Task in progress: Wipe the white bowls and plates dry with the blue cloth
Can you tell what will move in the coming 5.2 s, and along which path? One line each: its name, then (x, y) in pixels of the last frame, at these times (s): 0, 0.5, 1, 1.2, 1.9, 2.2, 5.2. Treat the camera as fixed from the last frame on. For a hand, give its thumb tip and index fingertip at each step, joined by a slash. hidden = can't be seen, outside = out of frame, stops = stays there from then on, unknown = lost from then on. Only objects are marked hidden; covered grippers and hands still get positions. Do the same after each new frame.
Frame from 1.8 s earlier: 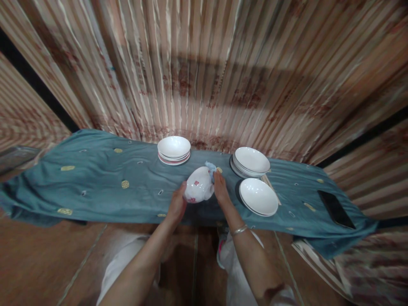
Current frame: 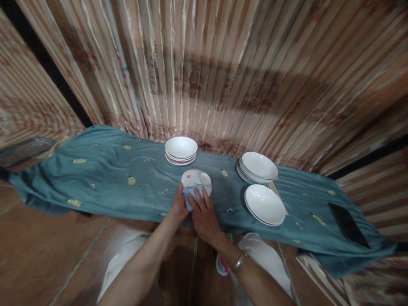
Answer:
white bowl with pink rim and flowers: hidden (209, 180) (206, 189) (207, 188) (203, 185) (200, 186) (203, 189)
light blue cloth: (191, 194) (198, 182) (212, 169) (217, 170) (218, 177) (219, 180) (206, 173)
right hand: (195, 210)/(187, 195) (197, 197)/(190, 182) (215, 180)/(211, 169) (220, 176)/(216, 168) unknown

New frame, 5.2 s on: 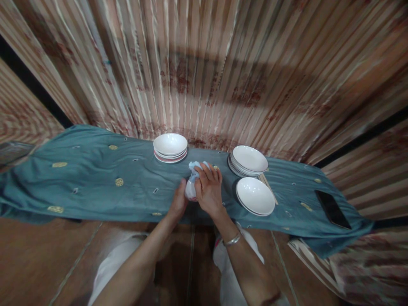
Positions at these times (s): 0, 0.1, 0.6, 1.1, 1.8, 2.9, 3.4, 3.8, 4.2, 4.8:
light blue cloth: (195, 169) (196, 168) (212, 167) (209, 176) (194, 188) (191, 181) (192, 180) (201, 177) (205, 178) (203, 187)
left hand: (184, 178)/(194, 177) (184, 178)/(194, 177) (186, 177)/(193, 180) (177, 179)/(187, 174) (171, 180)/(182, 173) (172, 182)/(182, 177) (176, 178)/(185, 174) (180, 177)/(188, 174) (178, 178)/(187, 174) (174, 180)/(184, 175)
right hand: (198, 179)/(194, 168) (200, 178)/(195, 168) (215, 170)/(209, 170) (211, 174)/(205, 172) (191, 200)/(198, 183) (194, 193)/(187, 181) (197, 196)/(188, 184) (202, 182)/(198, 171) (208, 182)/(207, 173) (198, 192)/(205, 182)

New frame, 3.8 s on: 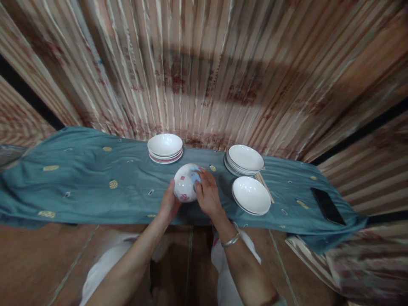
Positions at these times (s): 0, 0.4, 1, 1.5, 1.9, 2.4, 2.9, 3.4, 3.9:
white bowl with pink rim and flowers: (187, 183) (187, 183) (184, 184) (184, 178) (190, 178) (187, 180) (191, 184) (192, 186) (207, 183)
light blue cloth: (196, 178) (201, 179) (199, 187) (193, 192) (194, 194) (202, 195) (211, 189) (212, 184) (230, 179)
left hand: (175, 178)/(183, 175) (173, 179)/(182, 175) (169, 181)/(180, 176) (178, 176)/(181, 175) (194, 190)/(190, 188) (197, 196)/(192, 194) (199, 201)/(196, 188) (179, 187)/(176, 183) (190, 188)/(188, 179)
right hand: (198, 183)/(193, 171) (203, 182)/(203, 173) (194, 193)/(201, 182) (188, 200)/(190, 186) (188, 198)/(185, 198) (199, 186)/(202, 198) (206, 184)/(207, 193) (210, 185)/(210, 180) (229, 182)/(227, 178)

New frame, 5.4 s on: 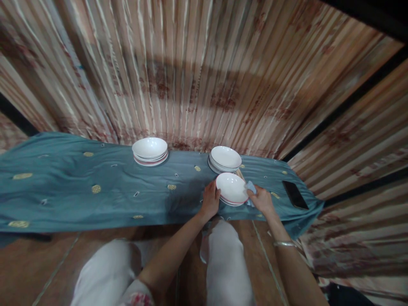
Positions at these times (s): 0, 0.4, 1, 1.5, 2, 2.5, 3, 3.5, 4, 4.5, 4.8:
light blue cloth: (251, 190) (238, 186) (170, 168) (166, 159) (164, 157) (183, 174) (192, 197) (175, 189) (169, 193) (169, 176) (176, 172)
plain white bowl: (150, 148) (150, 148) (150, 148) (150, 148) (150, 149) (165, 163) (173, 185) (179, 188) stops
left hand: (219, 190)/(218, 182) (205, 190)/(201, 181) (166, 177)/(161, 168) (153, 169)/(146, 161) (153, 164)/(146, 159) (152, 172)/(152, 170) (165, 194)/(159, 192) (170, 198)/(166, 193) (162, 190)/(165, 185) stops
right hand: (249, 190)/(248, 191) (234, 187)/(234, 181) (167, 163)/(168, 166) (162, 154)/(163, 157) (163, 152)/(164, 155) (179, 170)/(179, 172) (186, 189)/(190, 189) (171, 193)/(177, 182) (172, 200)/(165, 197) (171, 188)/(164, 179) (177, 183)/(171, 175)

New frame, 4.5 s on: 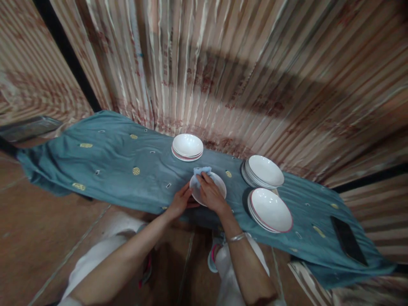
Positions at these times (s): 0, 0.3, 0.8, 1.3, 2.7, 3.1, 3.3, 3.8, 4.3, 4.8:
light blue cloth: (201, 173) (209, 171) (219, 175) (214, 188) (196, 177) (213, 170) (217, 175) (209, 190) (201, 186) (207, 178)
right hand: (202, 187)/(196, 175) (209, 184)/(204, 173) (217, 186)/(213, 182) (216, 189)/(215, 192) (199, 184)/(193, 172) (211, 182)/(208, 171) (215, 185)/(212, 179) (208, 194)/(206, 198) (199, 191)/(193, 191) (203, 188)/(200, 179)

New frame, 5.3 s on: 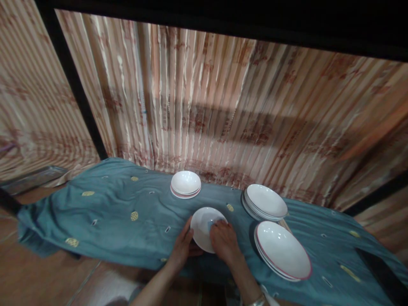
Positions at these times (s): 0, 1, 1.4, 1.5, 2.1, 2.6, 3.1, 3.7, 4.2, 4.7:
light blue cloth: (214, 224) (200, 224) (201, 214) (199, 212) (192, 226) (203, 246) (224, 242) (225, 215) (214, 212) (201, 208)
left hand: (195, 227)/(191, 219) (195, 228)/(192, 218) (195, 229)/(192, 218) (195, 228)/(192, 217) (188, 223)/(197, 222) (197, 226)/(194, 217) stops
right hand: (213, 230)/(210, 234) (199, 228)/(194, 222) (199, 223)/(199, 209) (198, 223)/(196, 210) (197, 236)/(188, 232) (213, 254)/(204, 256) (234, 249)/(226, 253) (231, 223)/(223, 217) (219, 216)/(212, 211) (202, 218)/(196, 210)

